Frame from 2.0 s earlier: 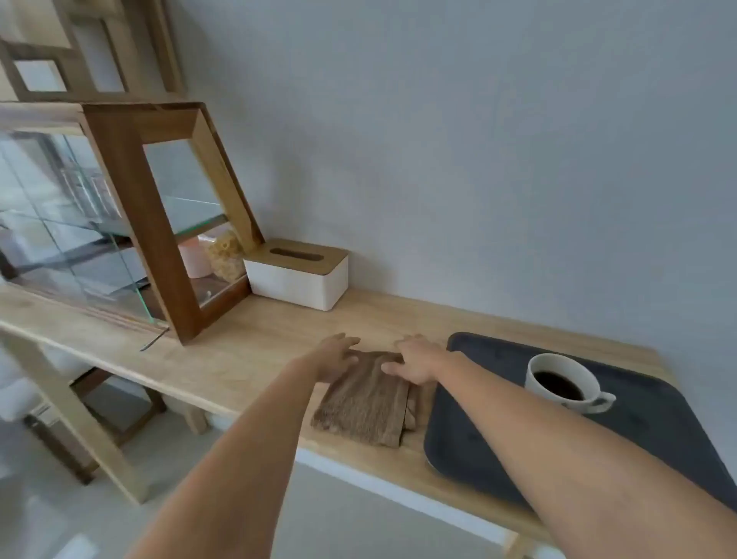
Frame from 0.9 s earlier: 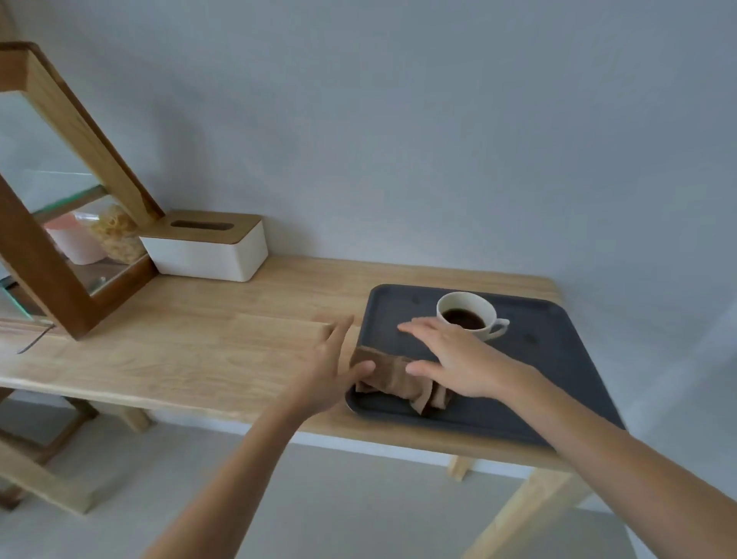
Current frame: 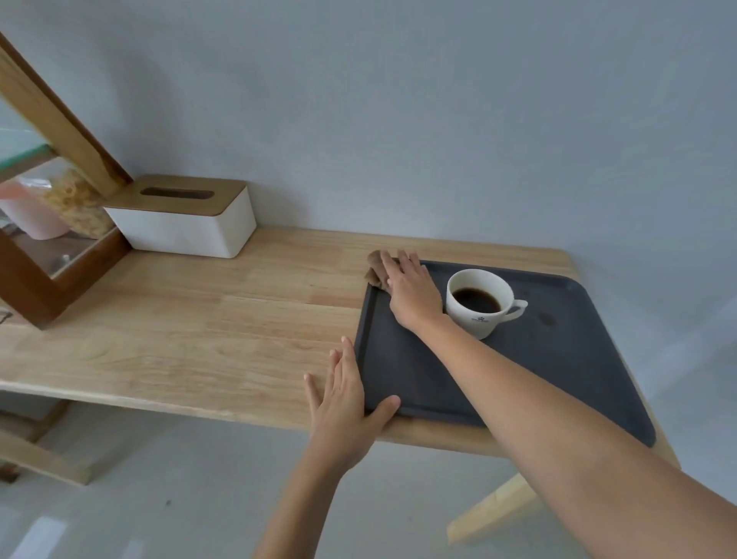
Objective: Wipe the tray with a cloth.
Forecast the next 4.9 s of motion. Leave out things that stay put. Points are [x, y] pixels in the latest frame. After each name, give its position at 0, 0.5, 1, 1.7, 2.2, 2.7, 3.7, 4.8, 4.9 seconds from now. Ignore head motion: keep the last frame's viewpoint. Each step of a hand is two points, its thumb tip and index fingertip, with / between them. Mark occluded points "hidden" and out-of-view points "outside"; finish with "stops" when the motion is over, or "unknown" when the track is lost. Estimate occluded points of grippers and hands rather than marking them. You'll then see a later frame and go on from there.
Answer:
brown cloth: [380, 273] [398, 285] [424, 291] [389, 354] [516, 375] [559, 366] [578, 353] [581, 381] [559, 362]
white cup of coffee: [478, 303] [478, 303] [478, 303] [478, 303] [478, 303] [478, 303] [443, 281] [411, 268] [411, 268]
left hand: [392, 389]/[337, 335] [396, 386]/[352, 337] [398, 391]/[351, 339] [411, 405]/[354, 340] [411, 402]/[355, 339] [408, 402]/[356, 340] [435, 298]/[412, 267] [434, 358]/[380, 318] [439, 363]/[383, 319]
right hand: [397, 285]/[386, 251] [390, 307]/[392, 279] [402, 284]/[425, 262] [402, 356]/[383, 322] [533, 374]/[497, 346] [575, 368]/[556, 332] [463, 290]/[462, 268] [559, 364]/[561, 328] [558, 369]/[558, 329]

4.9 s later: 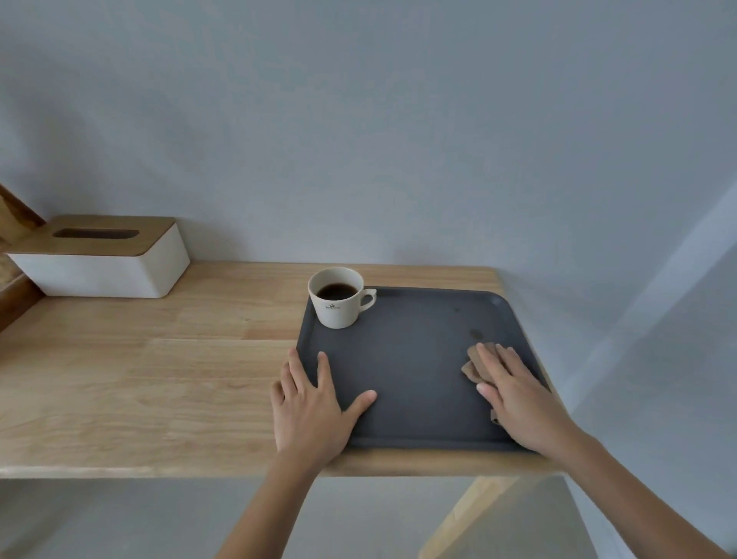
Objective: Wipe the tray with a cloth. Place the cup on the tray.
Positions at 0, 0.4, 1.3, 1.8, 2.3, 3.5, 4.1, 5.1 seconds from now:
brown cloth: [484, 375] [416, 334] [444, 372] [477, 315] [455, 387] [461, 322] [461, 405] [480, 372]
left hand: [371, 388]/[318, 348] [375, 394]/[321, 349] [379, 396]/[316, 349] [382, 395]/[319, 346] [382, 394]/[320, 346] [422, 268]/[423, 281] [416, 431]/[424, 405] [371, 412]/[336, 357]
right hand: [484, 381]/[481, 343] [397, 334]/[384, 305] [443, 369]/[432, 335] [478, 324]/[470, 303] [434, 377]/[445, 331] [499, 302]/[512, 312] [481, 428]/[473, 374] [482, 371]/[474, 339]

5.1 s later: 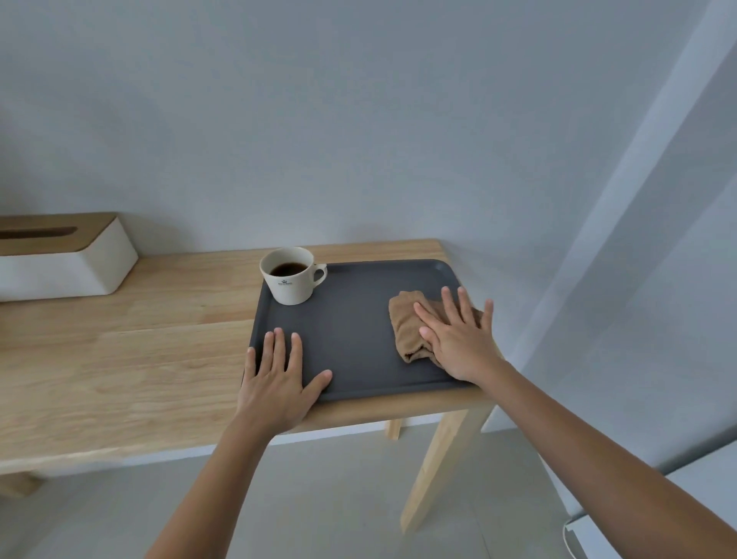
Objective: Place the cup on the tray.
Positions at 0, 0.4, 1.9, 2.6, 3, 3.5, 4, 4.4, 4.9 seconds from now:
brown cloth: [424, 327] [441, 328] [146, 363] [170, 371] stops
white cup of coffee: [289, 275] [289, 275] [289, 275] [289, 275] [290, 276] [333, 288] [372, 301] stops
left hand: [326, 371]/[292, 330] [417, 364]/[408, 325] [94, 384]/[110, 365] [181, 322]/[176, 291] [277, 297]/[270, 270] [318, 306]/[309, 280] [357, 319]/[348, 293] [328, 306]/[318, 291] [269, 311]/[264, 306]
right hand: [425, 327]/[418, 301] [452, 366]/[451, 347] [169, 383]/[173, 367] [276, 289]/[274, 271] [325, 275]/[310, 263] [369, 286]/[356, 275] [409, 300]/[394, 286] [429, 311]/[418, 289] [465, 307]/[461, 293]

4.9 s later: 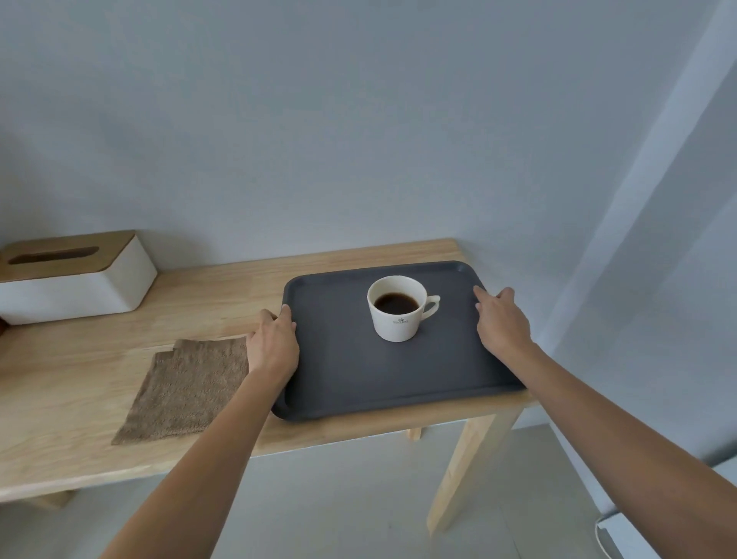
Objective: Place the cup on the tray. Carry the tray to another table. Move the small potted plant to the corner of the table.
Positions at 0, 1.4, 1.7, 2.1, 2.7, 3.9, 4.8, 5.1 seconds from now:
white cup of coffee: [397, 308] outside outside outside outside outside stops
dark gray tray: [394, 338] outside outside outside outside outside stops
left hand: [288, 321]/[283, 315] outside outside outside outside unknown
right hand: [487, 306]/[481, 292] outside outside unknown

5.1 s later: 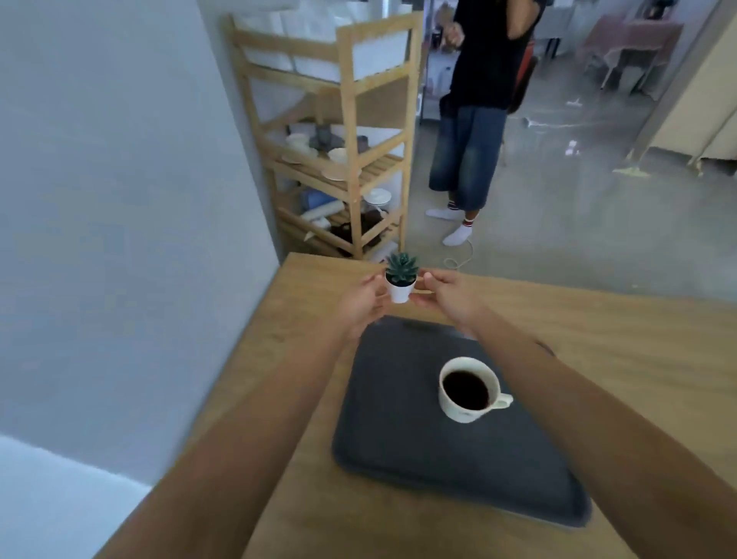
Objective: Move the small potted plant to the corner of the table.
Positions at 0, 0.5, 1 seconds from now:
small succulent in white pot: [401, 279] [312, 284] [297, 255]
left hand: [381, 278]/[389, 278] [292, 285]/[307, 284] [288, 257]/[301, 262]
right hand: [424, 278]/[412, 276] [328, 289]/[324, 284] [310, 266]/[304, 258]

